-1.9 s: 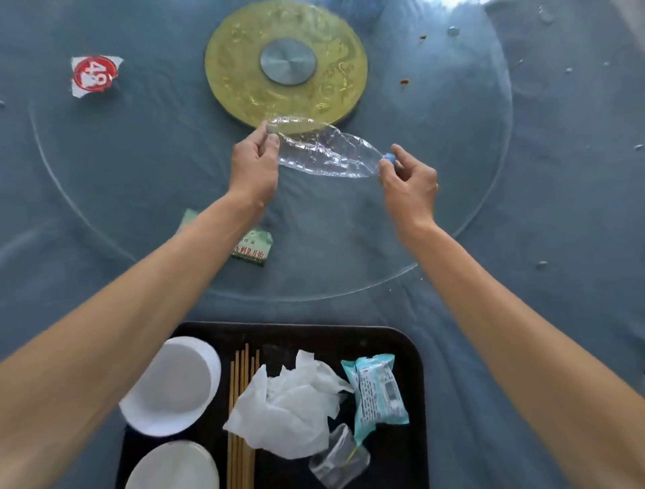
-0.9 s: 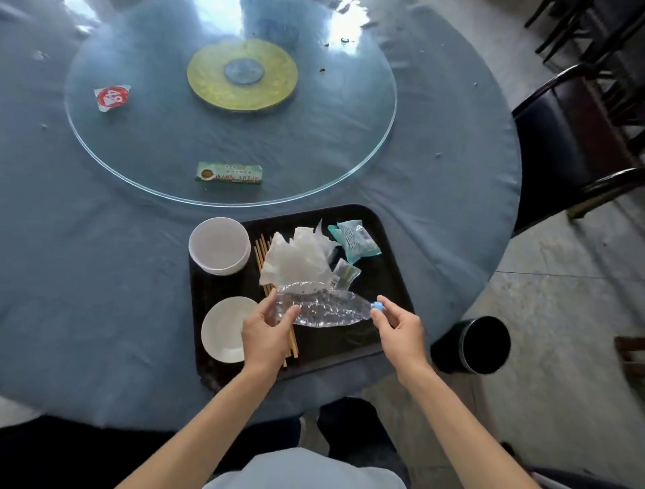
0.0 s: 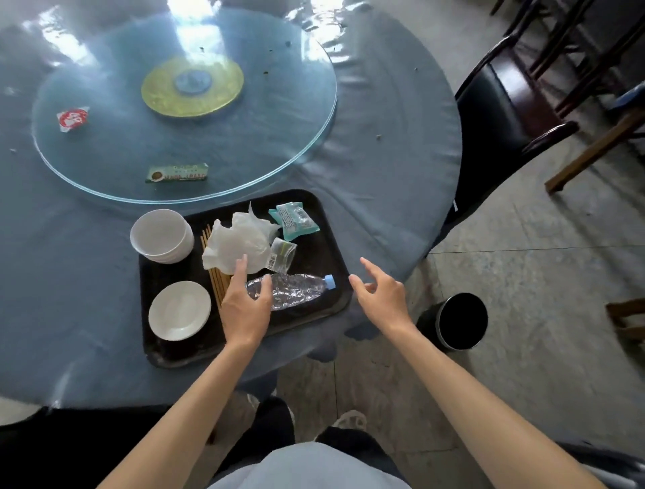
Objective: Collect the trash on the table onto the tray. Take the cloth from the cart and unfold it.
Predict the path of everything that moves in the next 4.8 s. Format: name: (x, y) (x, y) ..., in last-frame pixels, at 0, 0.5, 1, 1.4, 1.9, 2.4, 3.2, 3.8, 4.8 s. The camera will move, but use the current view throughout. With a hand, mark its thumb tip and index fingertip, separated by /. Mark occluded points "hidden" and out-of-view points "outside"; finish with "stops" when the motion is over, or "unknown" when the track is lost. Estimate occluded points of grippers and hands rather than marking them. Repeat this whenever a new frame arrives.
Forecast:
left hand: (266, 275)/(243, 255) (484, 268)/(481, 220) outside outside outside unknown
right hand: (352, 277)/(363, 259) (567, 311)/(598, 276) outside outside unknown

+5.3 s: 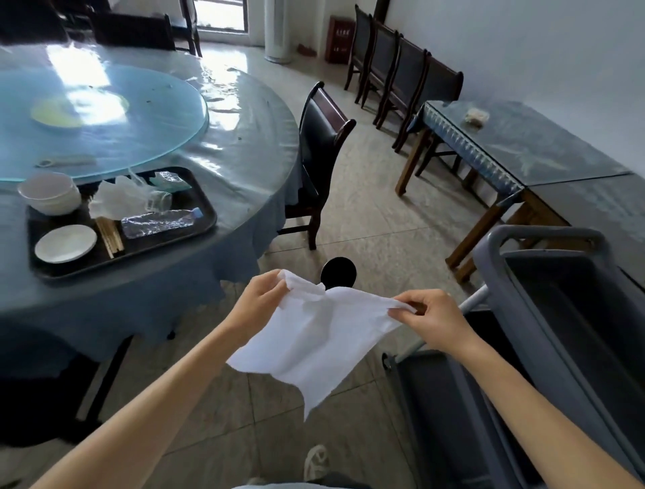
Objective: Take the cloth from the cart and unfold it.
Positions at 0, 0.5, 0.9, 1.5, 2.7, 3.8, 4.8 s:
white cloth: (317, 338) (308, 289) (320, 288) (343, 323) (271, 356) (40, 486) outside
left hand: (290, 279)/(295, 295) (243, 252)/(253, 257) (246, 260)/(259, 265) (339, 287)/(345, 278) (282, 313)/(284, 311) outside/(5, 472) outside
right hand: (391, 313)/(385, 308) (413, 276)/(411, 269) (420, 243)/(412, 260) (356, 260)/(354, 255) (319, 337)/(327, 343) (57, 398)/(56, 400) outside

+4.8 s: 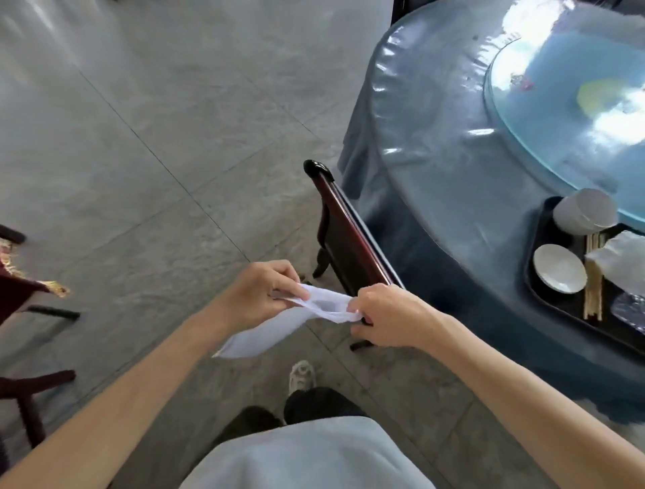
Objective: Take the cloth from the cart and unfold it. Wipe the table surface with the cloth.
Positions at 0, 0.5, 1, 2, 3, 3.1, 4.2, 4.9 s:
white cloth: (297, 316) (259, 155) (257, 46) (437, 27) (429, 113) (430, 112) (451, 38) (454, 33)
left hand: (297, 306)/(307, 297) (242, 144)/(245, 137) (268, 28)/(266, 19) outside (411, 121)/(418, 106) (411, 121)/(418, 104) (440, 36)/(449, 29) (448, 33)/(453, 27)
right hand: (356, 325)/(361, 325) (299, 150)/(293, 149) (296, 63)/(305, 66) (512, 13)/(511, 16) (419, 116)/(437, 110) (420, 113)/(438, 108) (445, 36)/(466, 34) (448, 33)/(466, 31)

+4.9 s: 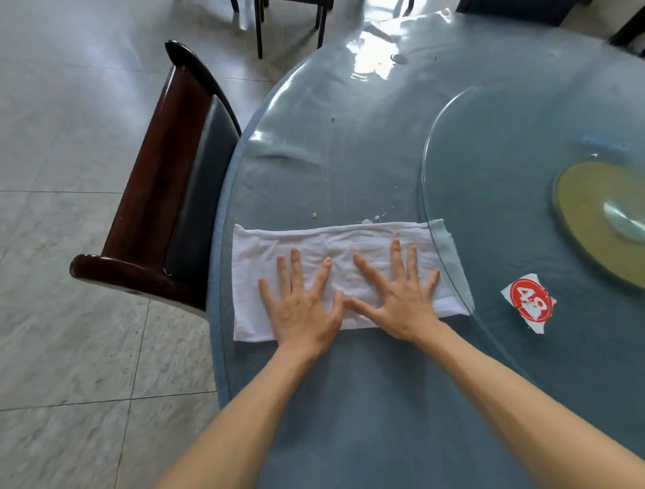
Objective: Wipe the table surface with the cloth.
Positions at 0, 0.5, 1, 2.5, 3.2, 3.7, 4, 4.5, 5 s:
white cloth: (348, 278) (346, 250) (324, 163) (390, 55) (439, 37) (483, 38) (516, 38) (555, 45) (595, 56)
left hand: (340, 290)/(327, 256) (330, 254)/(322, 227) (312, 162)/(311, 141) (385, 49)/(395, 41) (435, 29)/(449, 27) (481, 29)/(495, 30) (513, 31)/(526, 34) (555, 37)/(569, 42) (595, 49)/(610, 53)
right hand: (345, 298)/(359, 252) (338, 268)/(356, 228) (316, 170)/(338, 146) (382, 51)/(408, 51) (431, 34)/(457, 39) (478, 33)/(500, 43) (511, 29)/(533, 43) (551, 37)/(572, 50) (593, 52)/(614, 62)

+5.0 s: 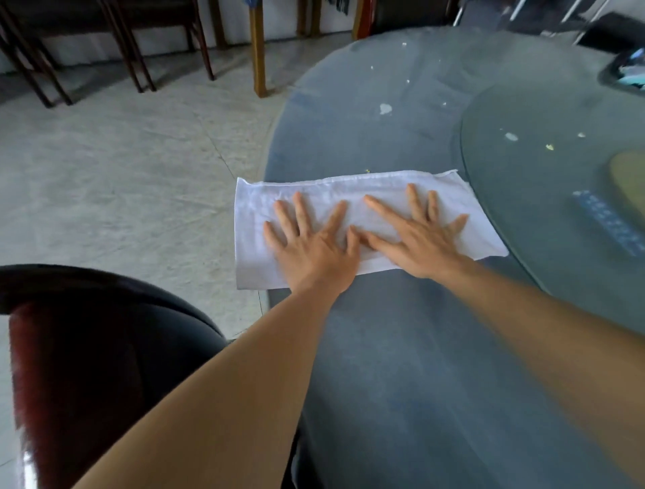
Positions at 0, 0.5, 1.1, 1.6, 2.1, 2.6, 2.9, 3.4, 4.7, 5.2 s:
white cloth: (363, 225) (350, 158) (365, 113) (389, 78) (423, 57) (465, 47) (482, 44) (516, 47) (547, 51) (547, 54)
left hand: (354, 228)/(339, 199) (341, 154)/(336, 133) (358, 105)/(362, 91) (385, 71)/(391, 62) (419, 53)/(427, 47) (461, 42)/(470, 39) (479, 37)/(489, 35) (513, 41)/(526, 40) (540, 46)/(555, 50) (535, 51)/(552, 54)
right hand: (366, 232)/(373, 196) (350, 158)/(364, 135) (360, 111)/(385, 99) (386, 77)/(410, 72) (419, 49)/(442, 53) (461, 37)/(484, 46) (479, 34)/(502, 44) (514, 37)/(536, 47) (544, 52)/(565, 55) (543, 53)/(566, 57)

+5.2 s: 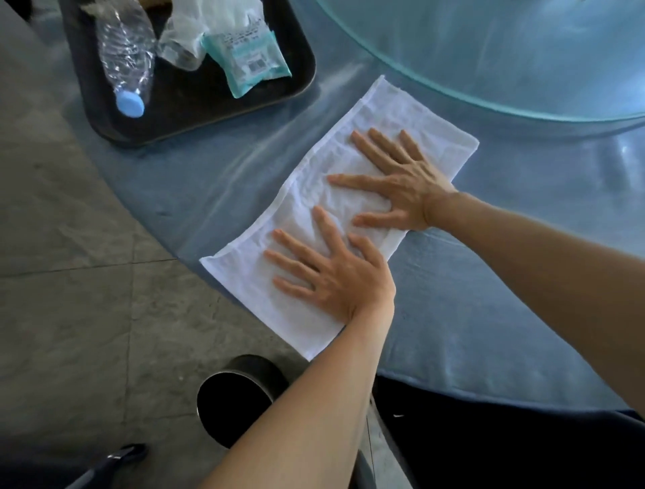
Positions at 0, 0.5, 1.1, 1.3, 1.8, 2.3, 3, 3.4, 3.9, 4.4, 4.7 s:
white cloth: (341, 212) (347, 207) (360, 201) (360, 199) (368, 171) (380, 130) (423, 139) (418, 122) (450, 113) outside outside
left hand: (350, 238)/(315, 213) (351, 235)/(317, 213) (303, 181)/(291, 169) (321, 171)/(314, 166) (357, 152)/(343, 167) (351, 106)/(354, 141) (370, 99)/(367, 135) (357, 82)/(340, 93) (380, 104)/(415, 56) outside outside
right hand: (353, 215)/(334, 171) (358, 204)/(345, 166) (398, 238)/(424, 225) (401, 212)/(410, 210) (397, 185)/(391, 167) (443, 97)/(412, 112) (527, 159)/(516, 166) (565, 135)/(560, 141) (514, 138)/(522, 87) outside outside

